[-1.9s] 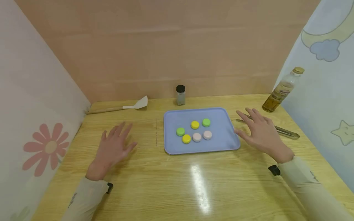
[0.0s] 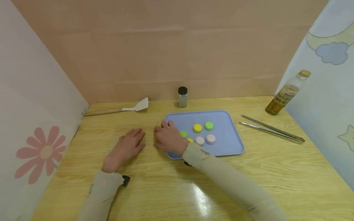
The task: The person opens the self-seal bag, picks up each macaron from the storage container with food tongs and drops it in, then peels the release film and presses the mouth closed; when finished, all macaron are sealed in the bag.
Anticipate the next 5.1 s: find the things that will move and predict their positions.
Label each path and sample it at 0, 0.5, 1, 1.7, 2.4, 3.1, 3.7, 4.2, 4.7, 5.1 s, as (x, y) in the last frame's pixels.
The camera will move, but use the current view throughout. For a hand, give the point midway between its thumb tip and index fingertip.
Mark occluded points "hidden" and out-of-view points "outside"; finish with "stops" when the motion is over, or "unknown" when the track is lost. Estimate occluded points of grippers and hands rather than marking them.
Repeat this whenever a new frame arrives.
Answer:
left hand: (145, 139) (145, 139) (143, 139) (139, 134) (137, 134) stops
right hand: (157, 142) (157, 143) (157, 143) (157, 143) (159, 143) (173, 141) (208, 145) (249, 145) (282, 149) (300, 148)

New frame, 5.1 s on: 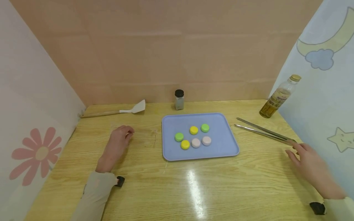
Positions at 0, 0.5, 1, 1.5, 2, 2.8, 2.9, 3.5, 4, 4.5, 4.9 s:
right hand: (293, 149) (305, 145) (298, 139) (289, 136) (282, 134) (277, 135) (277, 135) (277, 134) (279, 135) stops

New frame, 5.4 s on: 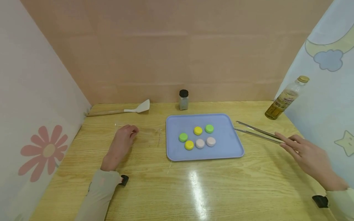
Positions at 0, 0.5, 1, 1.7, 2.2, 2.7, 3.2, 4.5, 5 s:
metal food tongs: (267, 136) (257, 145) (250, 148) (243, 148) (240, 147) (240, 147) (242, 146) (215, 139) (200, 137)
pale pink macaron: (211, 141) (211, 141) (211, 141) (211, 141) (211, 141) (211, 140) (212, 140) (182, 134) (169, 133)
right hand: (284, 141) (275, 150) (266, 154) (258, 154) (253, 152) (253, 152) (255, 152) (225, 142) (208, 140)

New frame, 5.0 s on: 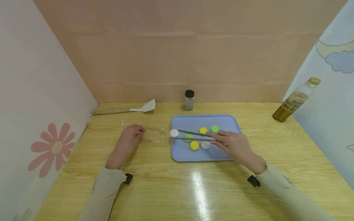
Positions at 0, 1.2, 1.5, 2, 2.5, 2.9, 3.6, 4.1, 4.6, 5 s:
metal food tongs: (205, 138) (180, 138) (173, 137) (166, 136) (162, 136) (162, 136) (172, 136) (193, 136) (215, 141) (230, 148)
pale pink macaron: (174, 133) (150, 138) (146, 138) hidden hidden hidden hidden hidden hidden hidden
right hand: (213, 141) (184, 139) (178, 139) (171, 138) (166, 137) (165, 137) (178, 137) (203, 140) (226, 145) (243, 154)

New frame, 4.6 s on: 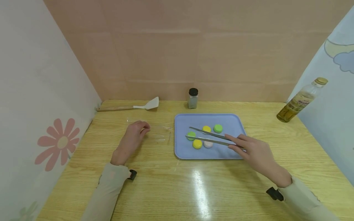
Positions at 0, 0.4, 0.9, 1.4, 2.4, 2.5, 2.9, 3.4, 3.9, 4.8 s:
metal food tongs: (219, 139) (234, 147) (245, 153) (244, 155) (240, 154) (240, 154) (241, 154) (232, 150) (211, 143) (191, 137)
pale pink macaron: (208, 144) (208, 144) (208, 144) (208, 144) (209, 143) (208, 143) (209, 142) (199, 139) (180, 135) (161, 133)
right hand: (230, 144) (247, 154) (260, 161) (257, 163) (251, 160) (252, 161) (253, 160) (245, 155) (221, 148) (196, 141)

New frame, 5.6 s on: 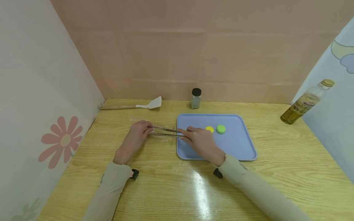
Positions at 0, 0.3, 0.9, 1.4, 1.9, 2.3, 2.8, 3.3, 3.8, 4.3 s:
metal food tongs: (178, 133) (173, 131) (169, 130) (173, 131) (186, 133) (198, 137) (220, 148) (236, 156) (237, 158) (233, 157)
right hand: (181, 136) (178, 134) (173, 132) (177, 133) (190, 136) (206, 141) (232, 154) (249, 164) (249, 166) (243, 163)

